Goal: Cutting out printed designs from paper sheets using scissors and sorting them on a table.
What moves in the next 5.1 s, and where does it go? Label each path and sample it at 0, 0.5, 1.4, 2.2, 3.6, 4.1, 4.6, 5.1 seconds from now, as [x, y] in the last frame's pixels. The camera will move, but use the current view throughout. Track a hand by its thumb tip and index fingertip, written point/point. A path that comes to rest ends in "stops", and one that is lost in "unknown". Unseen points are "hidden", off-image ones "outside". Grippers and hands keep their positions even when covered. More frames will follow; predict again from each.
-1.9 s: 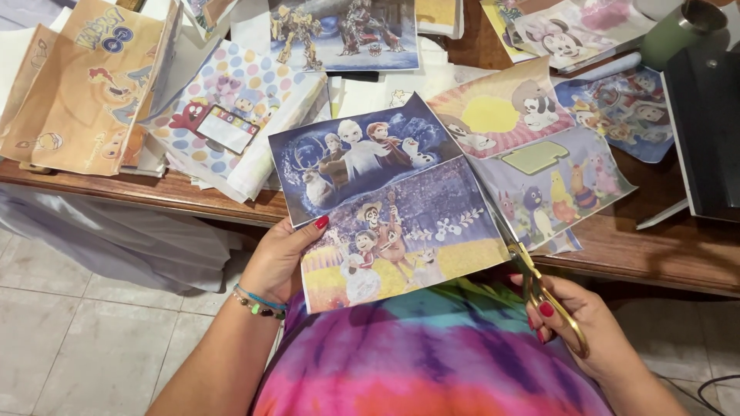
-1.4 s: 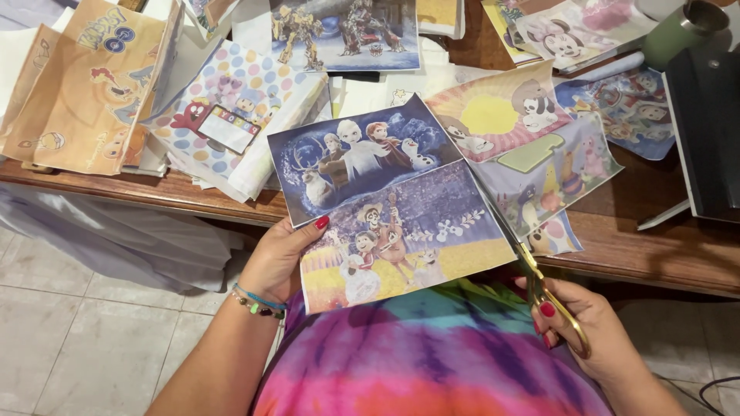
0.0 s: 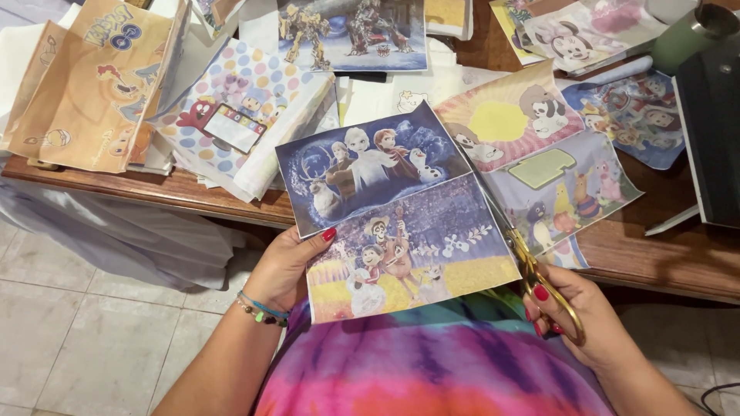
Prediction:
gold-handled scissors: [525, 257] [524, 255] [526, 237] [519, 232] [512, 220] [509, 212] [503, 207] [502, 204]
left hand: [334, 238]/[338, 226] [333, 238]/[337, 226] [332, 240]/[334, 231] [329, 241]/[333, 230] [332, 247]/[336, 236] [333, 250]/[338, 239] [336, 254]/[340, 242] [339, 255]/[341, 243]
right hand: [532, 290]/[519, 286] [535, 288]/[521, 285] [537, 272]/[517, 260] [529, 265]/[518, 261] [523, 255]/[512, 240] [517, 243]/[504, 234] [510, 240]/[501, 228] [509, 238]/[501, 226]

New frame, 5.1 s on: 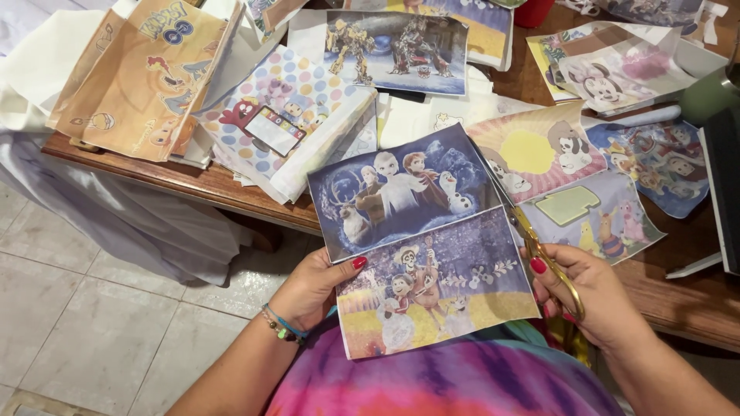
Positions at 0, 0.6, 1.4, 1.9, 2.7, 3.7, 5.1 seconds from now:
gold-handled scissors: [527, 232] [521, 213] [515, 206] [514, 205] [539, 194] [662, 268] [636, 294]
Frozen and Coco printed sheet: [419, 237] [419, 240] [416, 238] [416, 237] [405, 235] [345, 100] [409, 98]
bears and Backyardigans printed sheet: [558, 187] [558, 187] [558, 187] [558, 187] [558, 187] [558, 187] [597, 129]
left hand: [364, 264]/[366, 253] [364, 267]/[366, 257] [366, 270]/[372, 258] [368, 270]/[373, 263] [346, 257]/[352, 250] [281, 84]/[266, 87] [559, 36]/[555, 51]
right hand: [532, 266]/[524, 253] [528, 245]/[518, 238] [524, 237]/[515, 230] [524, 237]/[512, 233] [544, 239]/[533, 219] [633, 298]/[661, 272] [622, 325]/[652, 297]

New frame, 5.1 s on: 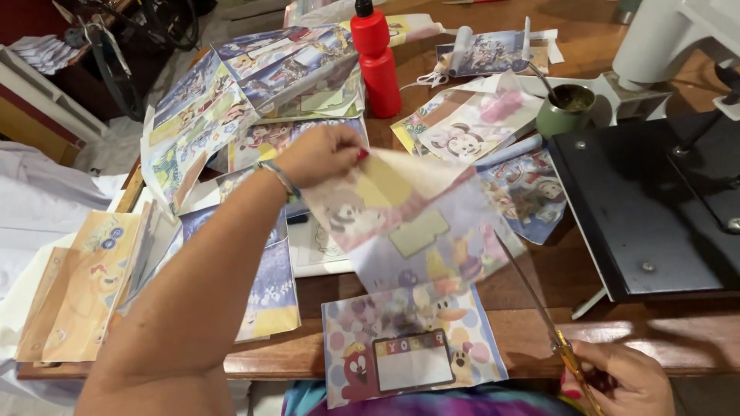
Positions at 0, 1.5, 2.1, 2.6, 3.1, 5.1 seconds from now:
gold-handled scissors: [560, 342] [566, 367] [555, 338] [555, 349] [548, 357] [537, 301]
bears and Backyardigans printed sheet: [410, 220] [483, 125] [501, 148] stops
blue Paw Patrol printed sheet: [526, 191] [526, 191] [526, 191] [522, 195] [446, 136] [420, 147]
left hand: [359, 153]/[363, 164] [456, 145]/[455, 142] [435, 184]/[435, 186] [469, 166]/[481, 162] [417, 89]/[424, 92] [162, 392]/[153, 374]
right hand: [561, 383]/[574, 343] [577, 393]/[575, 369] [550, 374]/[560, 339] [552, 382]/[562, 344] [563, 396]/[558, 350] [548, 321]/[571, 349]

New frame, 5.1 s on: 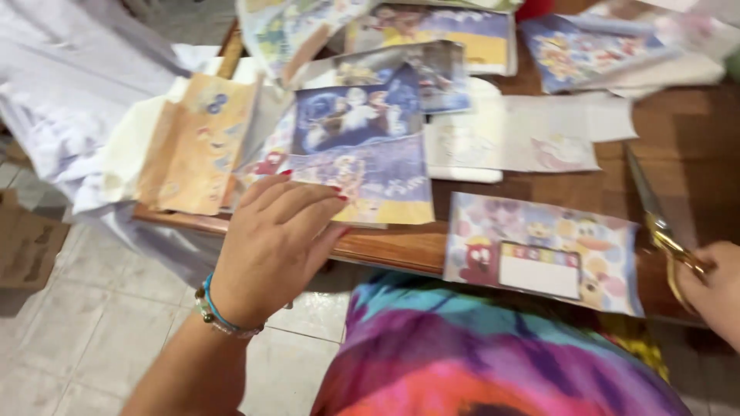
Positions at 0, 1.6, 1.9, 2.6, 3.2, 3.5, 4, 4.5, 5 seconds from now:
gold-handled scissors: [666, 240] [646, 273] [623, 280] [562, 296] [508, 264] [517, 251] [643, 222] [631, 186] [670, 210]
Frozen and Coco printed sheet: [358, 150] [326, 164] [312, 180] [306, 117] [340, 4] [385, 11] [411, 51] [445, 71] [530, 133]
left hand: [350, 223]/[344, 203] [334, 222]/[333, 230] [310, 237]/[311, 221] [249, 158]/[257, 139] [258, 35]/[279, 2] [272, 60]/[301, 15] [304, 90]/[331, 57] [343, 107]/[371, 87] [368, 116]/[403, 99]
right hand: [673, 261]/[692, 291] [652, 292]/[633, 280] unknown

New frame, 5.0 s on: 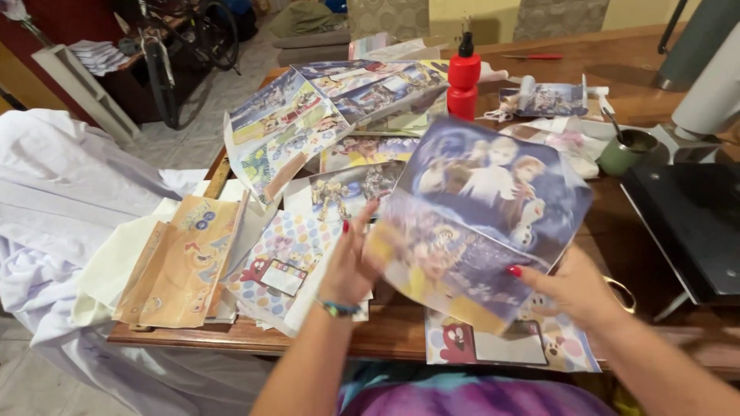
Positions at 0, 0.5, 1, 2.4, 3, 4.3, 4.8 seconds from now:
Frozen and Coco printed sheet: [480, 225] [506, 220] [497, 240] [459, 266] [585, 12] hidden hidden
polka-dot Pocoyo printed sheet: [509, 341] [509, 341] [509, 341] [509, 341] [507, 322] [462, 273] [463, 298]
left hand: [354, 224]/[379, 207] [418, 220]/[400, 181] [417, 241]/[421, 219] [397, 291]/[411, 288] [457, 353]/[479, 333] [418, 316]/[432, 305] [429, 354]/[435, 325]
right hand: [515, 273]/[526, 241] [581, 232]/[600, 218] [577, 237]/[580, 205] [482, 290]/[477, 285] [596, 9]/[603, 8] unknown

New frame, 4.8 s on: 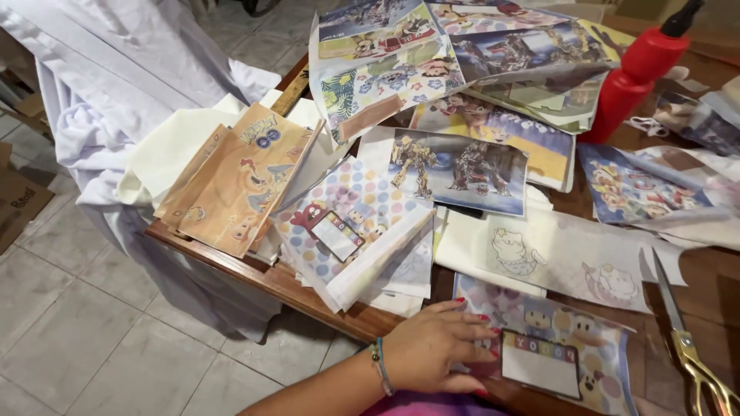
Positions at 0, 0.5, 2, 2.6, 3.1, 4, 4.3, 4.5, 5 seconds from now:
Transformers printed sheet: [453, 171] [453, 171] [647, 193] outside outside outside [710, 146] [739, 134] [711, 180]
polka-dot Pocoyo printed sheet: [541, 344] [532, 372] [553, 360] [556, 362] [556, 362] [556, 362] [554, 357] stops
left hand: [481, 391]/[493, 358] [459, 390]/[464, 373] [473, 379]/[466, 357] [480, 320]/[486, 270] [598, 119]/[586, 117] [567, 316]/[591, 290] [490, 378]/[504, 362] [469, 379]/[473, 369] [469, 371]/[477, 367]

